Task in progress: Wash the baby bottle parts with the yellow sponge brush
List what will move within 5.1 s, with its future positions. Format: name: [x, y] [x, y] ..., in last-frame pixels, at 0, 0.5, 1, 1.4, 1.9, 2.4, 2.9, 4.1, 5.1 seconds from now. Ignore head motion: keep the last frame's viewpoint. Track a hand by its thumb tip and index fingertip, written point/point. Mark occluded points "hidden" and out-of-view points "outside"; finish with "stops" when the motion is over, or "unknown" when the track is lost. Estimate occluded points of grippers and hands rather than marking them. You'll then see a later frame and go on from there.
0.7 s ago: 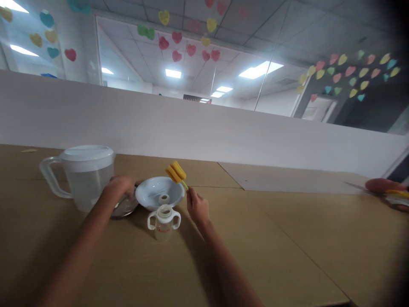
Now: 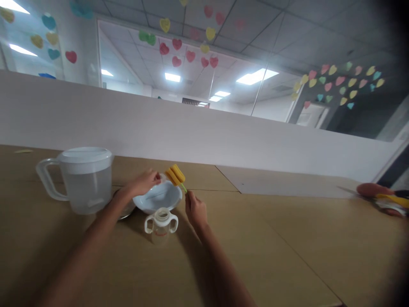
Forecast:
yellow sponge brush with green handle: [182, 185] [177, 191] [179, 187] [186, 184] [183, 185] [183, 185] [180, 185] [152, 196] [148, 204]
clear baby bottle with white handles: [161, 225] [161, 225] [161, 225] [161, 225] [161, 225] [161, 225] [161, 225] [123, 195] [132, 195]
white bottle collar ring: [160, 177] [167, 175] [142, 183] [119, 194] [121, 206] [121, 209] [118, 216] stops
left hand: [160, 182]/[159, 183] [167, 178]/[166, 169] [145, 187]/[142, 176] [123, 194]/[124, 186] [123, 207]/[126, 199] [124, 210]/[125, 198] [157, 227]/[156, 202] [129, 195]/[121, 181] [132, 206]/[142, 193]
right hand: [186, 196]/[184, 194] [182, 201]/[178, 193] [182, 198]/[179, 193] [189, 194]/[187, 192] [188, 195]/[186, 193] [187, 196]/[185, 194] [187, 200]/[184, 195] [165, 210]/[160, 200] [158, 214]/[155, 207]

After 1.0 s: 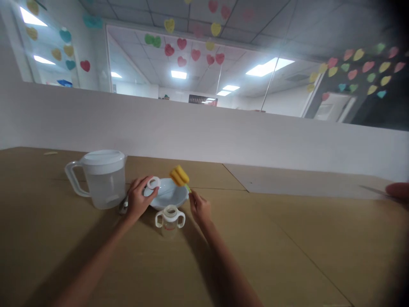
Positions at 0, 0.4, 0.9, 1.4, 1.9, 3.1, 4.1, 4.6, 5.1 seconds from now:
yellow sponge brush with green handle: [187, 186] [193, 184] [191, 185] [191, 184] [188, 184] [162, 194] [159, 202] [159, 200] [160, 194]
clear baby bottle with white handles: [170, 221] [170, 221] [170, 221] [170, 221] [170, 221] [137, 192] [145, 193] [145, 193] [138, 192]
white bottle collar ring: [153, 182] [134, 192] [135, 202] [135, 205] [134, 211] stops
left hand: [156, 186]/[153, 176] [137, 192]/[137, 185] [137, 204]/[139, 196] [138, 206]/[138, 196] [167, 222]/[166, 199] [142, 193]/[135, 181] [146, 203]/[153, 191] [146, 200]/[151, 189] [142, 195]/[142, 182]
right hand: [190, 196]/[187, 192] [197, 192]/[195, 190] [195, 194]/[193, 192] [194, 195]/[193, 193] [195, 198]/[192, 193] [174, 207]/[170, 198] [168, 211]/[165, 205] [168, 207]/[170, 208] [176, 197]/[176, 200]

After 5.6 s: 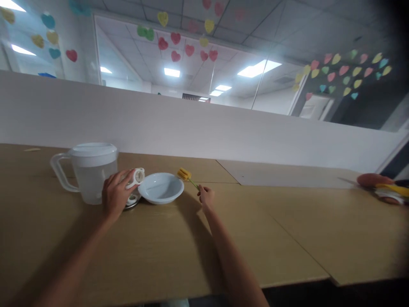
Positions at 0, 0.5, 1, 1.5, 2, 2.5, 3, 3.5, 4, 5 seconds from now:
yellow sponge brush with green handle: [191, 181] [197, 177] [190, 188] [187, 188] [185, 188] [184, 187] [183, 187] [183, 187] [181, 188] [183, 197]
clear baby bottle with white handles: [131, 180] [135, 176] [143, 175] [162, 206] [169, 213] stops
bottle straw with disc and white weight: [122, 196] [122, 196] [122, 196] [122, 196] [122, 196] hidden hidden hidden hidden [127, 174]
left hand: [136, 181]/[136, 171] [140, 180]/[150, 171] [150, 177]/[146, 165] [163, 206]/[155, 182] [168, 215]/[167, 194] [144, 192]/[144, 182] [131, 190]/[131, 190] [131, 190]/[129, 194] [134, 193]/[129, 201] [124, 181]/[126, 179]
right hand: [200, 184]/[198, 191] [203, 186]/[201, 189] [196, 194]/[193, 196] [192, 196]/[189, 197] [192, 196]/[189, 198] [190, 196]/[189, 198] [189, 195]/[188, 199] [189, 195]/[188, 198] [189, 195]/[188, 199] [168, 181]/[165, 182]

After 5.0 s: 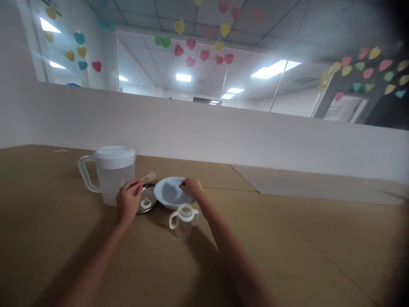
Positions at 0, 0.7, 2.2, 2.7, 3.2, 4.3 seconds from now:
bottle straw with disc and white weight: [144, 178] [172, 171] [171, 183] [172, 186] [170, 185] [173, 188]
thin wire straw brush: hidden [191, 161] [186, 165] [179, 175] [176, 178] [179, 179]
left hand: [141, 185]/[143, 183] [168, 176]/[168, 173] [173, 184]/[174, 183] [174, 186]/[175, 185] [174, 185]/[174, 184] [176, 188]/[177, 188]
right hand: [183, 186]/[180, 188] [182, 173]/[182, 164] [178, 173]/[172, 172] [180, 169]/[174, 157] [178, 171]/[173, 165] [177, 172]/[173, 173]

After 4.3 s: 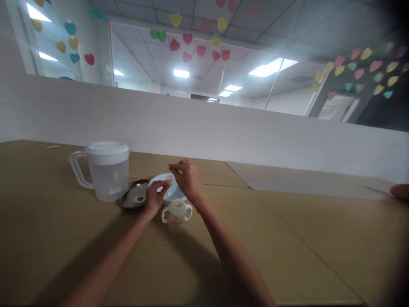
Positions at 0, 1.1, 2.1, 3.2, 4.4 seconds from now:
bottle straw with disc and white weight: [166, 183] [167, 184] [167, 185] [168, 185] [168, 170]
thin wire straw brush: [172, 175] [179, 170] [180, 170] hidden [200, 154]
left hand: [169, 184]/[170, 184] [169, 185]/[170, 184] [169, 185]/[170, 184] [171, 185]/[170, 185] [168, 172]/[168, 171]
right hand: [170, 168]/[165, 169] [186, 155]/[181, 154] [189, 154]/[182, 155] [174, 176]/[165, 175] [221, 144]/[214, 141]

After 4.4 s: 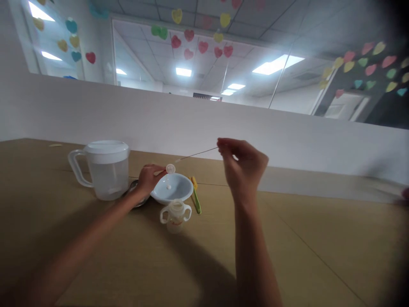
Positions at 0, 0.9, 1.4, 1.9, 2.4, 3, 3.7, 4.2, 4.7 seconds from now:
clear silicone bottle nipple: hidden hidden hidden hidden hidden hidden [170, 172] [171, 176] [177, 189]
white bottle collar ring: [139, 199] [139, 199] [139, 199] [139, 199] [140, 196] [140, 192] [167, 168] [168, 174] [176, 195]
bottle straw with disc and white weight: [168, 170] [171, 188] [172, 179] [182, 179] [178, 193] hidden hidden hidden hidden
left hand: [168, 171]/[168, 171] [170, 193]/[170, 192] [174, 178]/[175, 176] [184, 172]/[185, 173] [160, 180]/[162, 180] [143, 187]/[143, 186] [167, 164]/[165, 164] [168, 177]/[169, 168] [178, 216]/[170, 192]
right hand: [222, 143]/[214, 139] [195, 178]/[193, 179] [190, 175]/[188, 176] [180, 168]/[181, 165] [173, 187]/[178, 184] [165, 196]/[170, 184] [163, 175]/[162, 161] [165, 178]/[171, 173] [166, 196]/[174, 186]

